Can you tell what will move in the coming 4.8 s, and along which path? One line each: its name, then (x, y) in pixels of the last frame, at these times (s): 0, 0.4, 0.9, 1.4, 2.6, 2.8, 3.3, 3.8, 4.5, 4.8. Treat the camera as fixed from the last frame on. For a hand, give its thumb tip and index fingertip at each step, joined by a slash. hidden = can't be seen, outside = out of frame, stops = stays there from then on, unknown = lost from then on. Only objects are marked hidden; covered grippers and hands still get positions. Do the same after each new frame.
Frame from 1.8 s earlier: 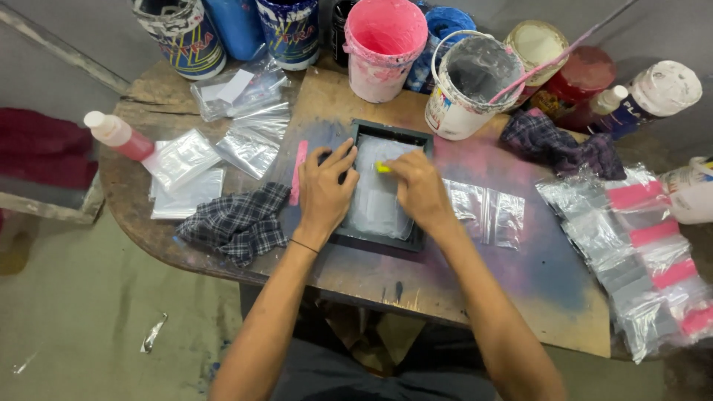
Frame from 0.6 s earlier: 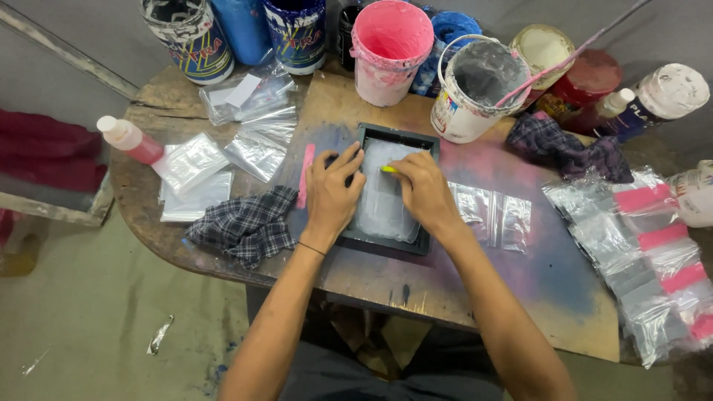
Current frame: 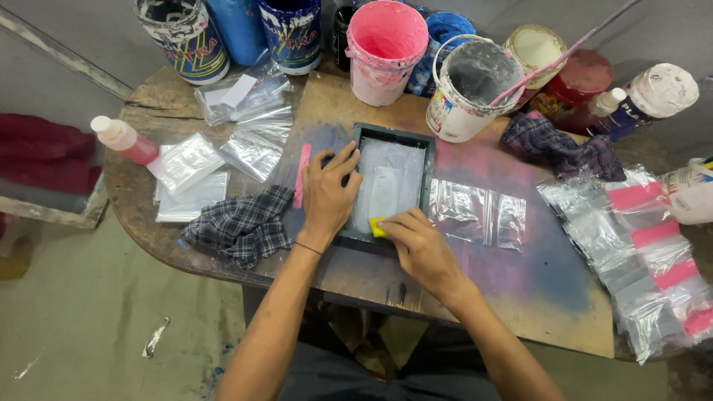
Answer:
yellow squeegee: (378, 227) (400, 151) (389, 206) (386, 184) (387, 212) (391, 159) (384, 186) (383, 217) (385, 171) (382, 197)
right hand: (389, 233)/(377, 230) (410, 154)/(403, 152) (401, 213)/(390, 209) (393, 189)/(389, 186) (397, 208)/(386, 212) (400, 163)/(393, 161) (398, 190)/(385, 189) (393, 221)/(385, 218) (394, 173)/(388, 170) (392, 206)/(381, 199)

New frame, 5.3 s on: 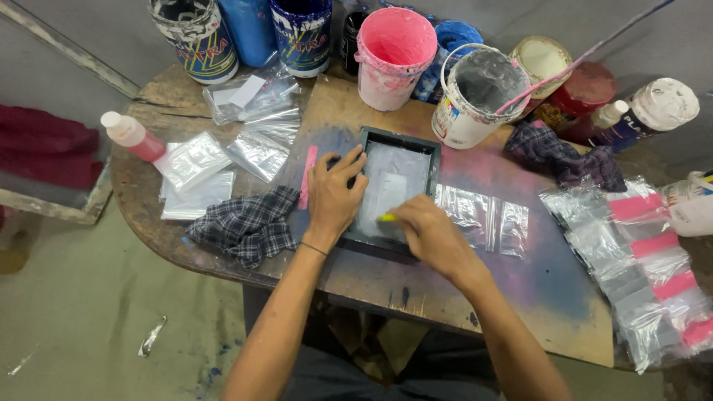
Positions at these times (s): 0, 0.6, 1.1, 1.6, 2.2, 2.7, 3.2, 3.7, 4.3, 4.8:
yellow squeegee: (388, 218) (389, 185) (383, 229) (394, 168) (388, 204) (394, 215) (391, 178) (385, 227) (396, 170) (389, 187)
right hand: (398, 223)/(389, 219) (399, 191)/(390, 188) (394, 232)/(385, 228) (399, 172)/(397, 168) (397, 213)/(387, 208) (407, 218)/(396, 219) (402, 182)/(392, 179) (398, 233)/(386, 230) (401, 173)/(397, 168) (398, 193)/(390, 188)

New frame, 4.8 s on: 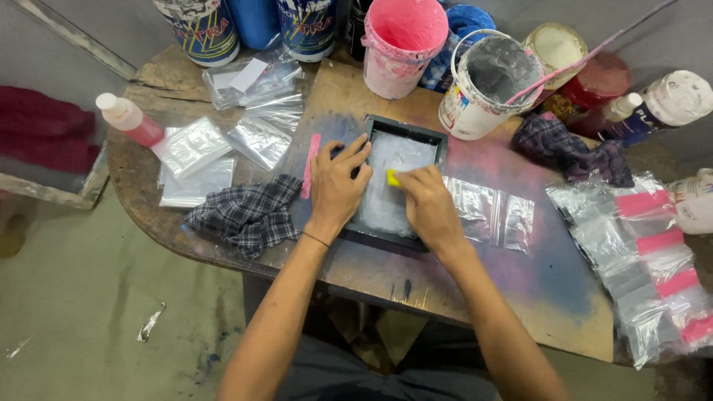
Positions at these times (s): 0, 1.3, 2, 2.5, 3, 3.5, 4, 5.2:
yellow squeegee: (393, 178) (393, 178) (400, 192) (411, 142) (421, 139) stops
left hand: (365, 163)/(371, 147) (364, 162)/(370, 147) (362, 162)/(370, 148) (364, 162)/(370, 147) (364, 164)/(368, 142) (359, 152)/(370, 139) (383, 140)/(370, 128) (375, 141)/(369, 130)
right hand: (403, 184)/(395, 179) (407, 183)/(396, 180) (405, 198)/(399, 191) (411, 136)/(406, 128) (429, 138)/(427, 124) (468, 181)/(466, 173) (464, 184)/(463, 174) (447, 199)/(450, 180)

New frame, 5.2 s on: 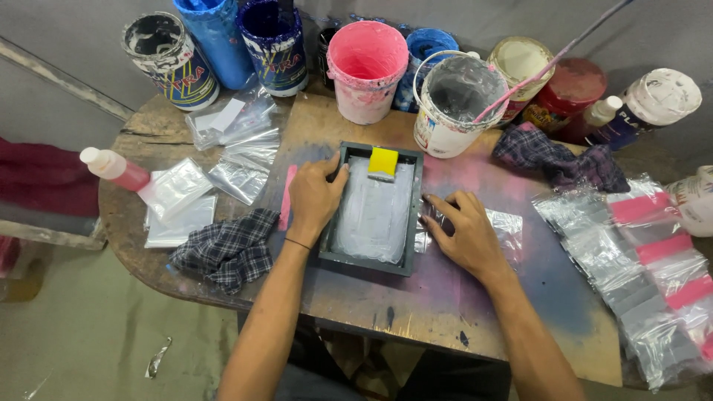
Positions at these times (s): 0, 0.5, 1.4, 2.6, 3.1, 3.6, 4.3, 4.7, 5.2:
dark screen-printing frame: (373, 208) (372, 207) (372, 207) (370, 207) (367, 206) (396, 209) (446, 217) (470, 215) (473, 213)
left hand: (345, 167)/(340, 157) (345, 167)/(339, 157) (345, 166)/(339, 157) (343, 166)/(338, 157) (340, 163)/(334, 153) (362, 165)/(356, 158) (366, 181)/(363, 173) (354, 211)/(360, 198) (355, 208)/(359, 194)
right hand: (425, 219)/(426, 200) (423, 220)/(427, 200) (423, 220)/(426, 199) (423, 219)/(427, 200) (424, 219)/(426, 200) (454, 194)/(451, 184) (482, 212)/(492, 185) (508, 216)/(518, 194) (511, 214)/(523, 191)

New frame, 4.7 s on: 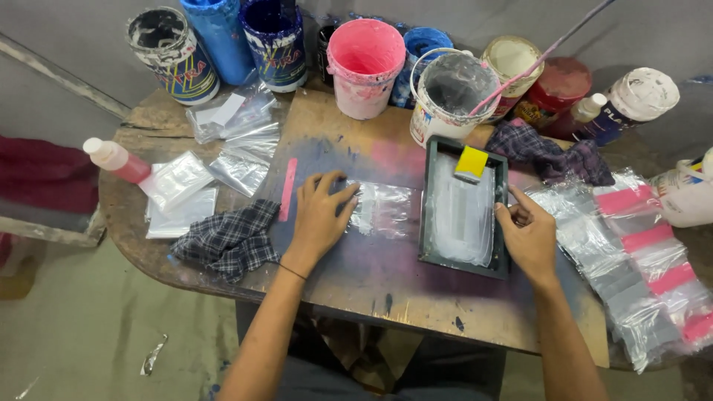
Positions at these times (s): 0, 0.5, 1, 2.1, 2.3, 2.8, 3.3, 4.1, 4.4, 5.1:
dark screen-printing frame: (465, 207) (467, 205) (470, 209) (466, 212) (468, 211) (433, 208) (419, 207) stops
left hand: (354, 201)/(358, 188) (355, 197)/(358, 185) (357, 208)/(365, 192) (348, 229)/(358, 190) (348, 228)/(361, 185) (350, 212)/(361, 186) (347, 203)/(350, 184) (347, 203)/(349, 184) (346, 203)/(349, 184) (351, 209)/(356, 193)
right hand: (501, 206)/(510, 185) (503, 203)/(514, 182) (508, 208)/(517, 187) (503, 210)/(511, 189) (504, 209)/(513, 189) (464, 207)/(474, 188) (450, 203)/(459, 188) stops

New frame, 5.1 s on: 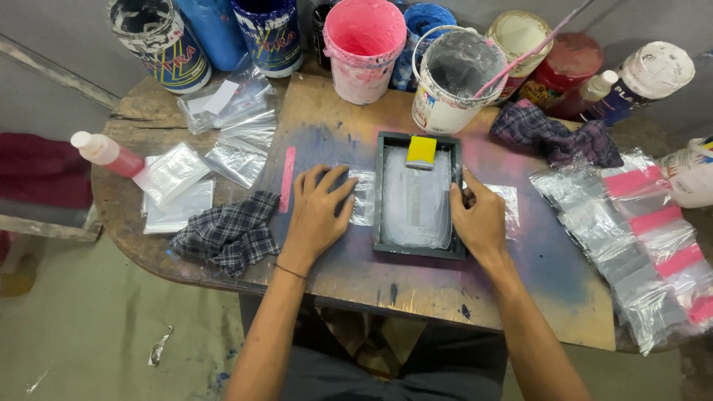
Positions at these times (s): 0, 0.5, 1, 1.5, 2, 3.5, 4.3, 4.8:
yellow squeegee: (421, 151) (421, 151) (421, 151) (421, 151) (421, 151) (421, 151) (422, 155) (420, 170)
left hand: (352, 199)/(357, 182) (351, 197)/(357, 182) (351, 197)/(357, 181) (351, 197)/(357, 181) (351, 197)/(357, 180) (392, 174)/(390, 149) (383, 174)/(386, 148) (383, 176)/(384, 149)
right hand: (454, 189)/(462, 171) (451, 189)/(462, 172) (486, 192)/(486, 178) (509, 206)/(511, 194) (512, 206)/(511, 194) (435, 155)/(430, 140) (428, 152)/(429, 141) (427, 175)/(423, 169)

